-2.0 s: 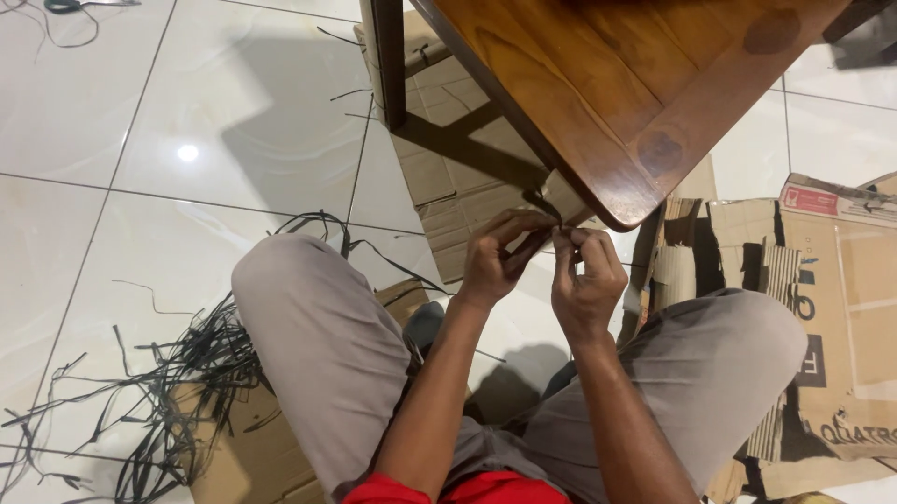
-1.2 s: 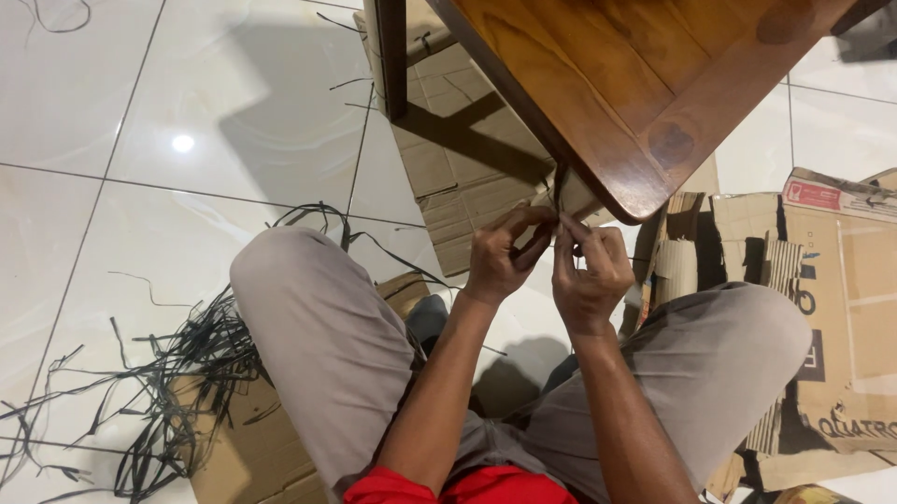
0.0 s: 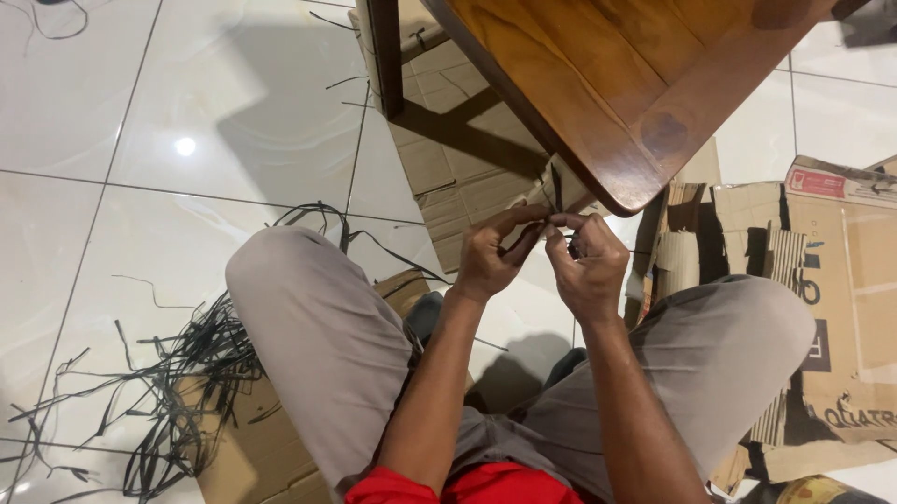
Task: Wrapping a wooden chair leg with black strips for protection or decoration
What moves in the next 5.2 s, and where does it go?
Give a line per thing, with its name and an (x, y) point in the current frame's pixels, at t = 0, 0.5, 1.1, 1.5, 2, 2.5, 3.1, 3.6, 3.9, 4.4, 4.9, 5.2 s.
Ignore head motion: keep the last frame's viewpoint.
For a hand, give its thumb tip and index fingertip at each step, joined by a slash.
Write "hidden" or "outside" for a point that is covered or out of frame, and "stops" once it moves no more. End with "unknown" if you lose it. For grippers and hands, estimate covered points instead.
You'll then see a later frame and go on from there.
thin black plastic strip: (399, 258) (399, 258) (399, 258) (399, 258) (406, 261) (415, 259) (489, 265) (521, 263) (554, 283) (579, 242) (583, 216) (587, 228)
left hand: (539, 224)/(547, 216) (533, 209)/(538, 206) (531, 193)/(533, 191) (517, 195)/(518, 194) (473, 254)/(465, 254) (454, 264)/(446, 268) (490, 263)/(500, 276) (533, 302)/(534, 300) (502, 256)/(504, 230) (545, 194)/(553, 182) (543, 208)/(543, 175) (533, 176)/(545, 183)
right hand: (557, 229)/(556, 224) (562, 226)/(560, 221) (572, 243)/(568, 252) (552, 248)/(560, 255) (480, 308)/(482, 297) (479, 305)/(477, 288) (512, 261)/(509, 262) (522, 272)/(520, 268) (565, 258)/(558, 255) (576, 255)/(571, 252) (563, 201)/(562, 200) (562, 201)/(563, 202)

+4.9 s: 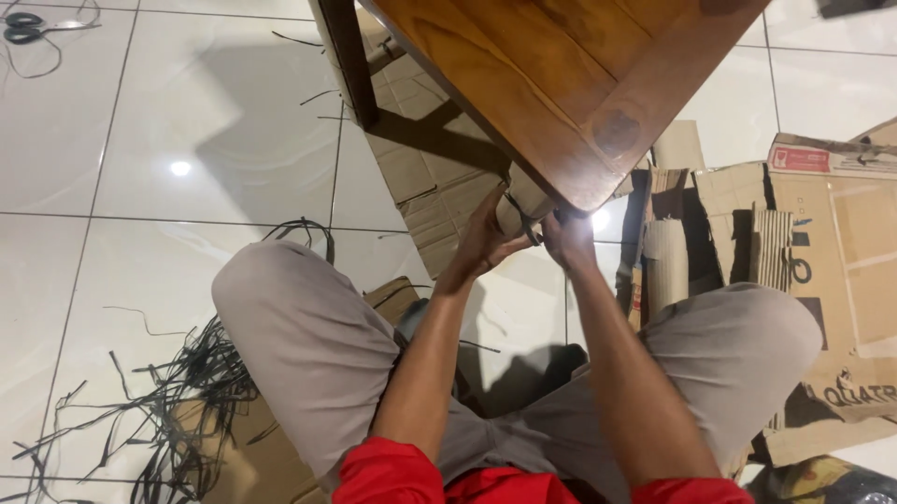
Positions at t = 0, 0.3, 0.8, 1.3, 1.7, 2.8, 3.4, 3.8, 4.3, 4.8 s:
thin black plastic strip: (558, 221) (561, 234) (538, 244) (509, 252) (496, 248) stops
left hand: (518, 215)/(517, 182) (504, 185)/(518, 190) (529, 249)/(498, 207) (514, 248)/(491, 214) (481, 238)/(487, 221) (512, 250)/(509, 248) (504, 250)/(512, 248) (502, 251)/(505, 248) (497, 263)/(507, 254) (488, 253)/(493, 246)
right hand: (539, 206)/(540, 204) (537, 207)/(541, 207) (546, 219)/(538, 221) (518, 246)/(516, 253) (520, 245)/(515, 250) (508, 256)/(507, 257) (494, 265)/(490, 264) (511, 250)/(507, 251) (498, 241)/(503, 253) (511, 243)/(508, 253)

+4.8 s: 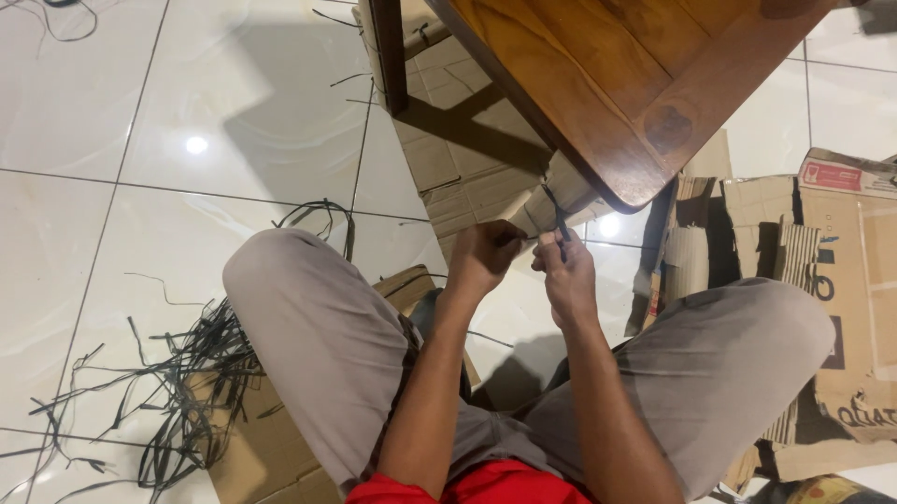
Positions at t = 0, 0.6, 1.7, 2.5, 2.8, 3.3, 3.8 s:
left hand: (521, 244)/(525, 238) (531, 247)/(531, 243) (529, 237)/(527, 249) (528, 239)/(520, 248) (521, 218)/(523, 238) (530, 231)/(531, 237) (528, 240)/(536, 232)
right hand: (546, 235)/(543, 245) (548, 250)/(549, 255) (537, 254)/(536, 247) (537, 247)/(534, 244) stops

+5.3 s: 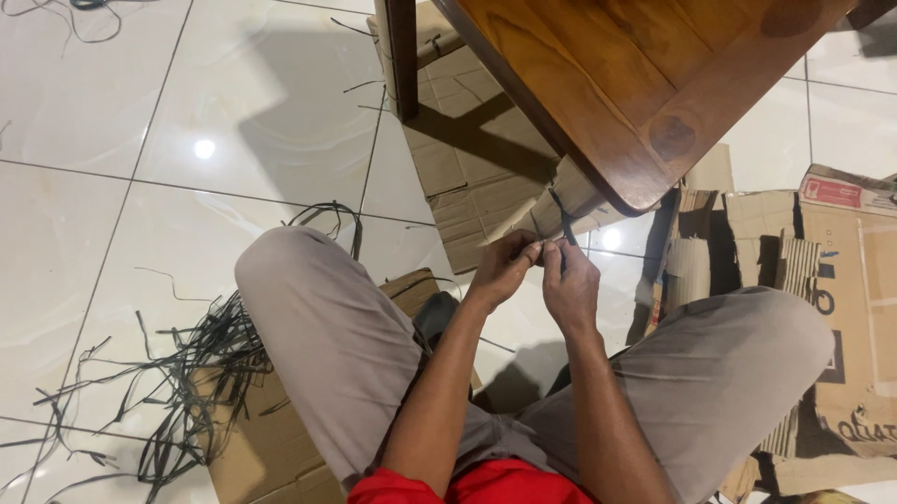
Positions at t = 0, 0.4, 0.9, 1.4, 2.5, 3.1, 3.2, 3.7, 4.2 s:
left hand: (544, 246)/(549, 250) (543, 242)/(543, 244) (522, 230)/(522, 234) (517, 220)/(519, 227) (511, 224)/(515, 228) (514, 224)/(517, 232) (516, 227)/(519, 234) (536, 240)/(532, 251) (534, 241)/(534, 250)
right hand: (553, 245)/(542, 264) (550, 244)/(543, 257) (555, 253)/(556, 254) (559, 248)/(563, 254) (558, 253)/(559, 251) (554, 268)/(549, 258) (558, 267)/(552, 253) (562, 258)/(560, 250) (547, 258)/(543, 250)

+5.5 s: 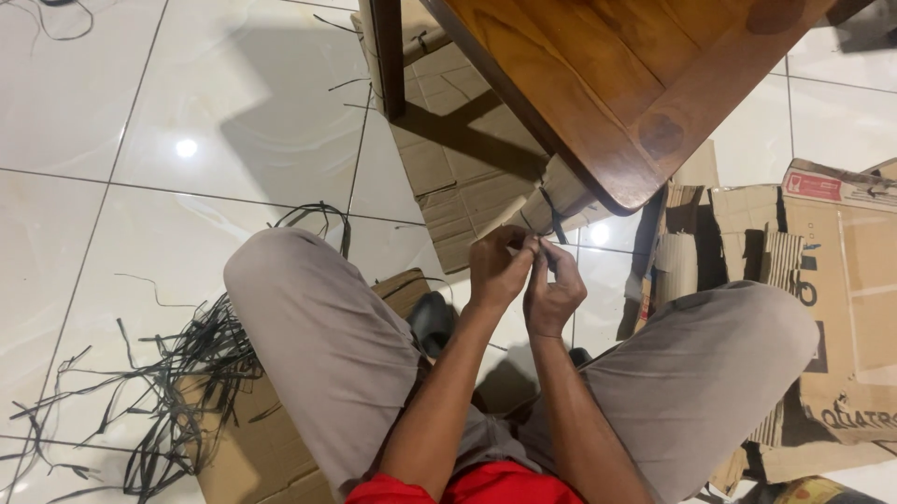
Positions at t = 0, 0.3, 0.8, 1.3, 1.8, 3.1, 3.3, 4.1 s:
left hand: (534, 239)/(534, 242) (537, 243)/(539, 244) (535, 241)/(536, 242) (536, 241)/(538, 244) (531, 241)/(535, 237) (535, 235)/(532, 233) (530, 230)/(529, 229) (523, 260)/(529, 264)
right hand: (539, 249)/(541, 239) (544, 243)/(549, 244) (544, 243)/(545, 238) (532, 243)/(536, 239) (540, 242)/(542, 239) (550, 243)/(545, 249) (557, 246)/(551, 253) (584, 269)/(578, 275)

